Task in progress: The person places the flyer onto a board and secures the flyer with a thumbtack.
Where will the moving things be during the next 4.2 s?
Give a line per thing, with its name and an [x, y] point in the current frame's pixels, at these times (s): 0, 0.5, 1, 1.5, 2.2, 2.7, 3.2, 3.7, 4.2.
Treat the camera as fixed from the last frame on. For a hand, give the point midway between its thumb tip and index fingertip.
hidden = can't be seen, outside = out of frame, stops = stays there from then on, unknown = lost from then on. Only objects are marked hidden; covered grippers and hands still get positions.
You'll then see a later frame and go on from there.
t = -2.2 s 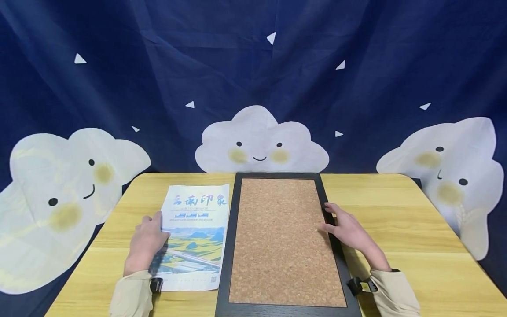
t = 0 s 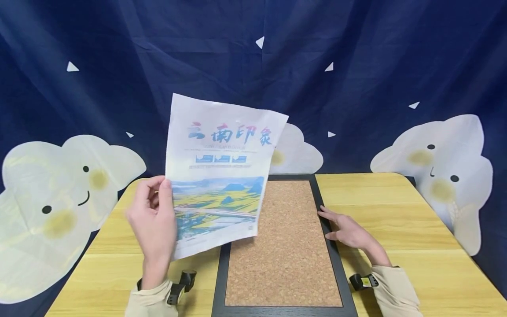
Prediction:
colorful landscape flyer: [219, 178] [272, 198] [276, 222] [278, 229] stops
small thumbtack: hidden hidden hidden hidden [395, 283] [384, 270] [374, 259] [365, 248] [364, 236]
left hand: [166, 180] [219, 186] [243, 208] [245, 226] [243, 231] stops
right hand: [319, 226] [320, 224] [321, 225] [321, 224] [373, 233] unknown

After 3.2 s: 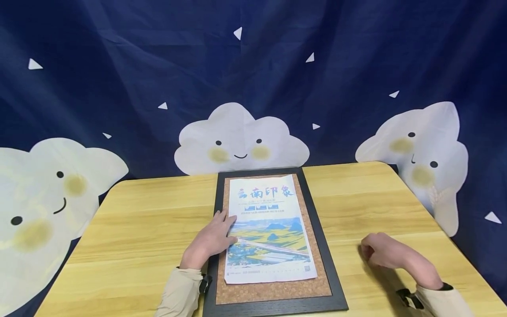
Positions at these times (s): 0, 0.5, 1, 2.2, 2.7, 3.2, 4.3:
small thumbtack: [359, 247] [350, 237] [349, 226] [284, 178] [264, 179] [259, 184] [259, 185]
right hand: [373, 262] [352, 245] [352, 230] [284, 178] [264, 179] [259, 185] [259, 187]

